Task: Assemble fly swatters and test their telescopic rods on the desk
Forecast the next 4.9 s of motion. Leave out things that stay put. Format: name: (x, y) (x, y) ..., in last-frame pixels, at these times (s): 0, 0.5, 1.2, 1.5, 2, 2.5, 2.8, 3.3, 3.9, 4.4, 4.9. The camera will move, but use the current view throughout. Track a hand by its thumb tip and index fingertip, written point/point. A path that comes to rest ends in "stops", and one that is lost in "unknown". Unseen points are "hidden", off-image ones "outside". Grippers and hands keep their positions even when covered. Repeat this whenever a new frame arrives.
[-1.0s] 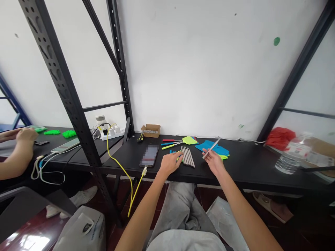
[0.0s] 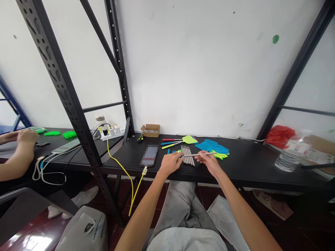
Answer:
metal telescopic rod: (198, 155) (196, 154) (196, 156) (196, 155) (197, 155) (193, 154) (193, 153) (192, 155) stops
right hand: (200, 153)/(199, 154) (200, 153)/(198, 153) (199, 154)/(196, 154) (199, 154)/(195, 154) (199, 154)/(195, 154) (206, 150)/(202, 150) (207, 149)/(204, 149) (199, 153)/(196, 153) (201, 153)/(198, 153) (204, 152)/(207, 145) (205, 152)/(207, 150)

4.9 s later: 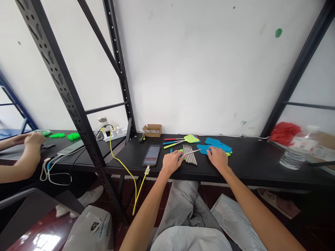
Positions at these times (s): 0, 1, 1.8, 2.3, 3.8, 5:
blue swatter head: (207, 149) (209, 144) (211, 141) (213, 144) (214, 146) (212, 149)
right hand: (207, 151)/(209, 149) (216, 148)/(216, 147) (208, 151)/(209, 151) (207, 153)/(209, 153) (207, 153)/(212, 158) (203, 155)/(207, 161)

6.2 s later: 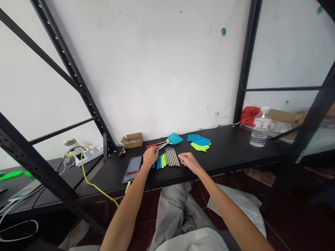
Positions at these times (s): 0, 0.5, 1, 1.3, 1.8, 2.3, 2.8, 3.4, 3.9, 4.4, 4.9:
metal telescopic rod: (162, 145) (169, 148) (166, 150) (166, 147) (163, 145) (162, 149) stops
blue swatter head: (175, 139) (187, 145) (183, 146) (183, 144) (175, 140) (176, 142) stops
metal telescopic rod: hidden hidden hidden hidden (177, 157) (177, 157) (176, 156) (178, 159) (183, 152) (178, 154) (177, 155)
blue handle grip: (154, 165) (154, 165) (154, 165) (154, 165) (154, 165) (154, 165) (156, 161) (156, 158) (156, 159) (158, 162) (159, 163)
left hand: (158, 150)/(159, 148) (161, 150)/(161, 149) (159, 151)/(159, 152) (159, 147)/(158, 147) (159, 149)/(160, 147) (156, 153)/(156, 150) (155, 162)/(156, 155) (155, 161)/(154, 151) (157, 163)/(159, 154) (159, 165)/(163, 157) (159, 166)/(165, 158)
right hand: (179, 155)/(185, 162) (193, 145)/(192, 145) (186, 148)/(187, 148) (186, 147)/(186, 147) (186, 148)/(185, 145) (180, 154)/(179, 153) (177, 160)/(178, 160) (177, 157)/(181, 161) (184, 151)/(182, 153) (186, 150)/(182, 151) (183, 152)/(183, 153)

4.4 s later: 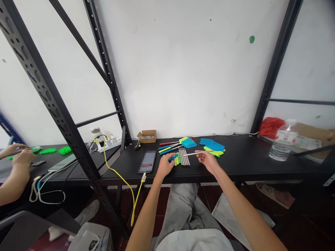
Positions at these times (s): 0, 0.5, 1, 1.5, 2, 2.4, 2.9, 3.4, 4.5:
metal telescopic rod: (193, 154) (191, 155) (191, 155) (189, 155) (188, 157) (185, 157) (184, 153) stops
right hand: (200, 151)/(196, 151) (198, 152)/(197, 153) (196, 153)/(195, 154) (198, 152)/(196, 151) (194, 154)/(193, 158) (194, 154)/(193, 160) (220, 147)/(220, 146) (223, 150)/(225, 150) unknown

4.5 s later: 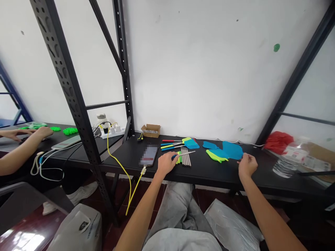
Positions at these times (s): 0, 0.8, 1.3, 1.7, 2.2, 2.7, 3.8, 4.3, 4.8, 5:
blue handle grip: (174, 157) (173, 157) (174, 157) (175, 158) (177, 160) (177, 160) (179, 153) stops
blue swatter head: hidden (203, 156) (210, 156) (210, 160) (210, 160) (211, 159) (212, 158) stops
smartphone: (149, 156) (149, 156) (149, 156) (149, 156) (149, 156) (149, 156) (149, 156) (149, 156) (137, 153) (136, 153)
left hand: (178, 156)/(178, 155) (178, 156)/(177, 156) (179, 156)/(178, 156) (180, 157)/(179, 156) (182, 159)/(181, 159) (182, 159)/(181, 159) (179, 155)/(179, 152) (168, 153)/(167, 150) (156, 151)/(155, 150) (165, 150)/(166, 149)

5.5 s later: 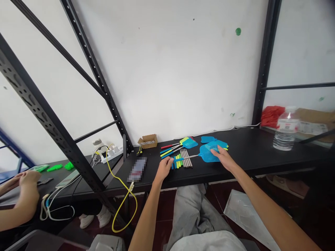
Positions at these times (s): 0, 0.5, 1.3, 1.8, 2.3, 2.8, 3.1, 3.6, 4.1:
metal telescopic rod: (191, 157) (191, 157) (175, 148) stops
blue handle grip: (177, 160) (177, 161) (166, 153) stops
blue swatter head: (210, 153) (210, 153) (184, 139) (186, 142) stops
metal telescopic rod: hidden hidden (189, 158) (189, 158) (189, 158) (189, 158) (189, 158) (202, 150) (193, 156)
left hand: (173, 158)/(172, 165) (175, 160)/(177, 164) (163, 155)/(165, 156) (166, 157)/(168, 153) (172, 162)/(173, 159) (172, 162)/(170, 162) (172, 164)/(170, 164) (172, 163)/(173, 160) (178, 163)/(180, 158)
right hand: (211, 149)/(211, 143) (211, 149)/(212, 143) (213, 147)/(212, 146) (213, 147)/(211, 146) (198, 156)/(201, 159) (191, 162)/(196, 166) (190, 164)/(194, 164) (197, 153)/(197, 155) (198, 153)/(193, 155)

